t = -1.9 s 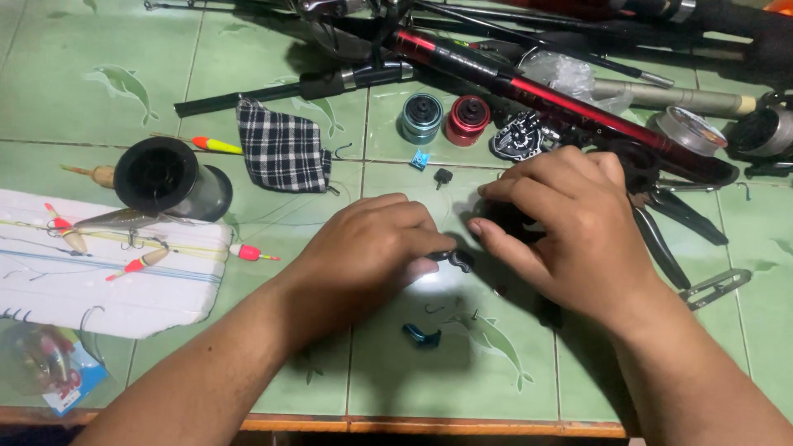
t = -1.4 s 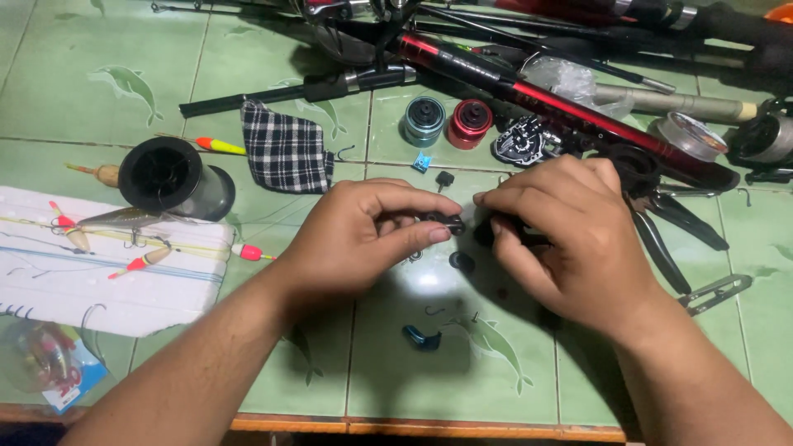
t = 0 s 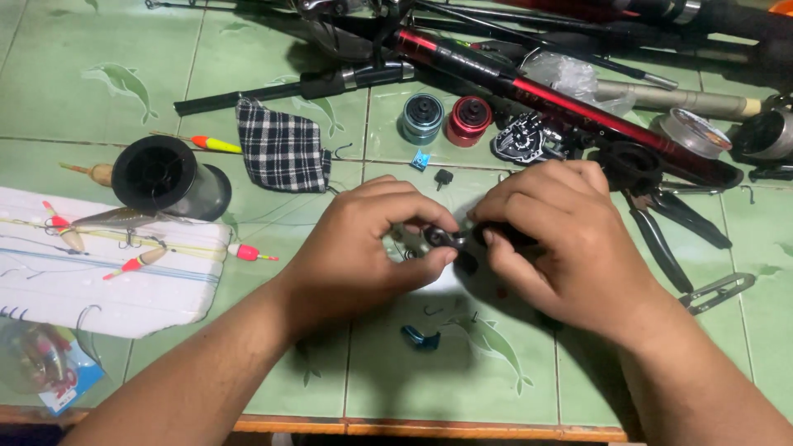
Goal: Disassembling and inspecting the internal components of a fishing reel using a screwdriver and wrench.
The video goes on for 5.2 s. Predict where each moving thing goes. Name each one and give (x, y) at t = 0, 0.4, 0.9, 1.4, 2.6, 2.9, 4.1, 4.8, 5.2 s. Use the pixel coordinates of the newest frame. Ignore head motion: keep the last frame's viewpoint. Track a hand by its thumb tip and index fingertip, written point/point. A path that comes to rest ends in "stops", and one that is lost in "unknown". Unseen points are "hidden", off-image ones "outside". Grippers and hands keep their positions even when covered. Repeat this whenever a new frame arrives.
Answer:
small black reel part with metal roller: (444, 238) (451, 235) (454, 246) (468, 243) (443, 243) (442, 238) (391, 146) (395, 150) (428, 176)
left hand: (442, 261)/(450, 235) (449, 263)/(453, 229) (452, 271)/(455, 245) (437, 255)/(439, 183) (439, 268)/(454, 227) (437, 261)/(459, 226) (386, 166)/(396, 138) (384, 169)/(398, 142) (413, 199)/(427, 166)
right hand: (489, 243)/(481, 223) (471, 257)/(477, 226) (466, 267)/(480, 242) (471, 265)/(491, 241) (455, 268)/(466, 243) (457, 259)/(467, 239) (471, 321)/(480, 324) (467, 330)/(477, 328) (482, 271)/(476, 263)

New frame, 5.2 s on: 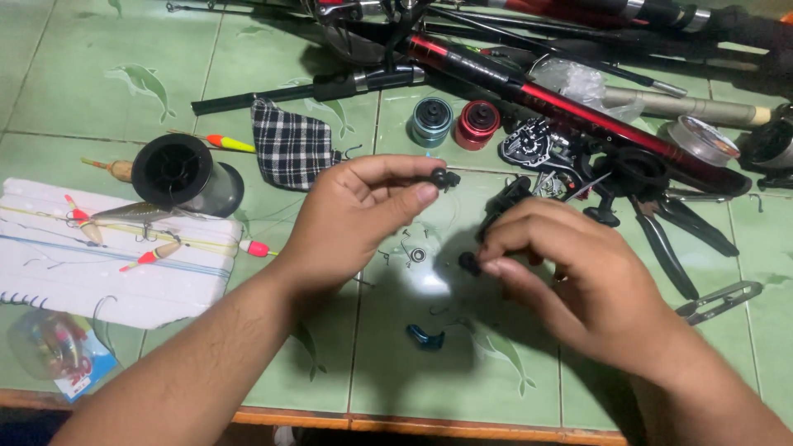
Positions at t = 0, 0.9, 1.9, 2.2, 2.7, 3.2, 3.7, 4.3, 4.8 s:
small black reel part with metal roller: (441, 178) (470, 217) (463, 216) (462, 216) (449, 192) (460, 209) (462, 215) (462, 213) (458, 193)
left hand: (426, 200)/(441, 168) (454, 246)/(474, 213) (460, 249)/(467, 207) (461, 247)/(466, 208) (441, 220)/(448, 183) (458, 239)/(464, 199) (461, 245)/(463, 204) (461, 243)/(466, 202) (443, 215)/(453, 187)
right hand: (494, 272)/(488, 264) (495, 237)/(496, 225) (486, 233)/(495, 226) (492, 226)/(491, 226) (479, 227)/(490, 215) (485, 217)/(489, 223) (484, 222)/(488, 222) (491, 226)/(484, 233) (621, 173)/(574, 213)

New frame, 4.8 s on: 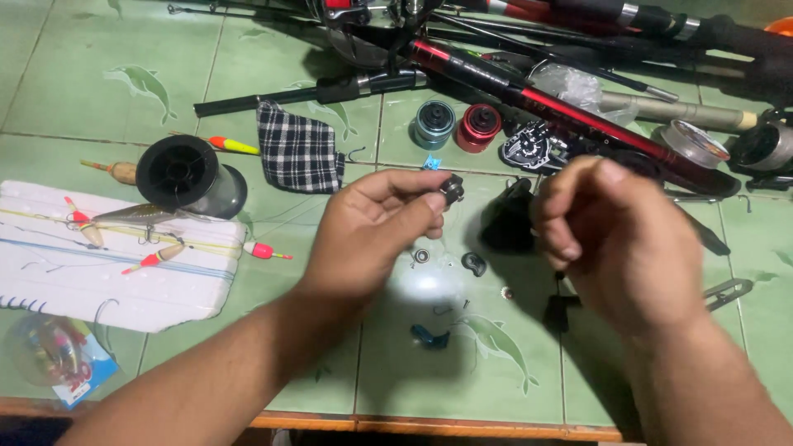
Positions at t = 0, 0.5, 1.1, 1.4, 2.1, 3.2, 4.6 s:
small black reel part with metal roller: (450, 190) (466, 228) (467, 230) (465, 228) (431, 192) stops
red-handled screwdriver: (607, 299) (607, 299) (630, 289) (726, 281) (492, 232) (487, 225) (505, 225)
left hand: (435, 211)/(445, 184) (449, 231)/(463, 221) (452, 231)/(468, 222) (451, 233)/(464, 220) (417, 203)/(422, 187) (415, 202)/(420, 186) (432, 210)/(419, 190)
right hand: (608, 168)/(564, 208) (648, 265)/(637, 256) (631, 313)/(643, 277) (764, 305)/(757, 268) (511, 266)/(522, 246) (502, 256)/(506, 237) (504, 240)/(505, 221)

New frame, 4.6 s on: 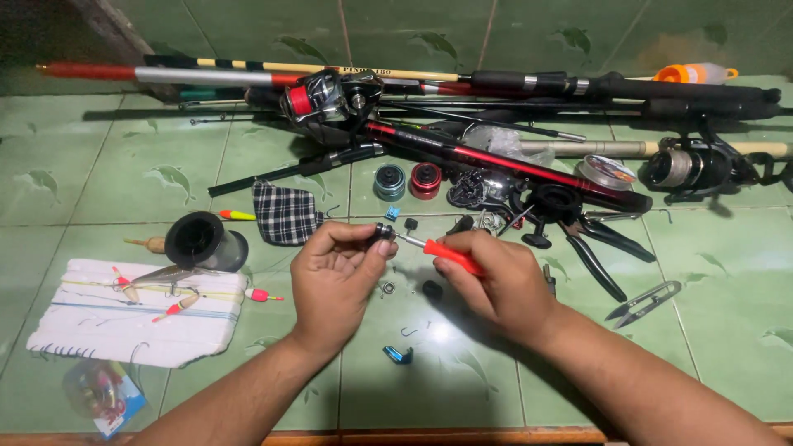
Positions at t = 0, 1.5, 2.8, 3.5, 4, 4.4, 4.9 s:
small black reel part with metal roller: (382, 234) (388, 242) (390, 246) (394, 268) (397, 271) (394, 256) (395, 246)
red-handled screwdriver: (442, 253) (443, 256) (450, 265) (444, 285) (467, 282) (480, 268) (454, 286)
left hand: (384, 247)/(373, 232) (394, 253)/(384, 235) (393, 248)/(389, 227) (401, 282)/(405, 265) (400, 285)/(406, 264) (406, 265)/(406, 246) (389, 256)/(386, 234)
right hand: (441, 265)/(442, 249) (447, 250)/(435, 266) (431, 272)/(426, 254) (432, 283)/(429, 264) (449, 285)/(437, 294) (468, 280)/(457, 271) (469, 304)/(463, 283)

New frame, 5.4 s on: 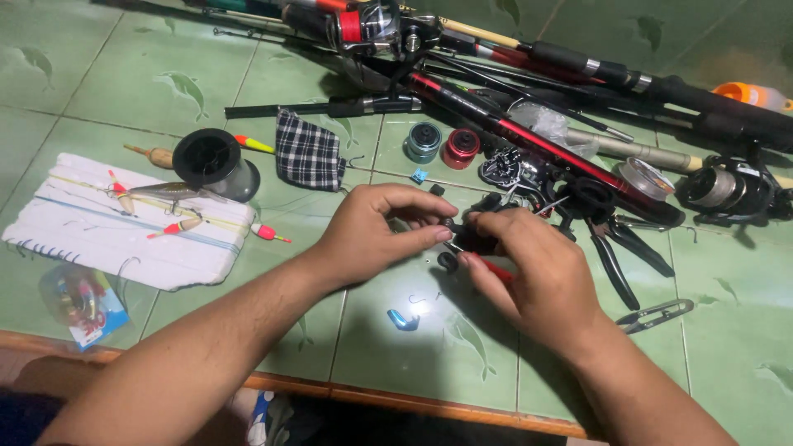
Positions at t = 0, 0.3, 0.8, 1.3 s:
small black reel part with metal roller: (454, 227) (487, 222) (600, 172) (580, 171)
left hand: (447, 238)/(451, 211) (451, 247)/(458, 208) (453, 238)/(461, 216) (488, 266)/(504, 215)
right hand: (461, 253)/(466, 220) (487, 235)/(489, 219) (607, 192)/(623, 176) (589, 182)/(592, 167)

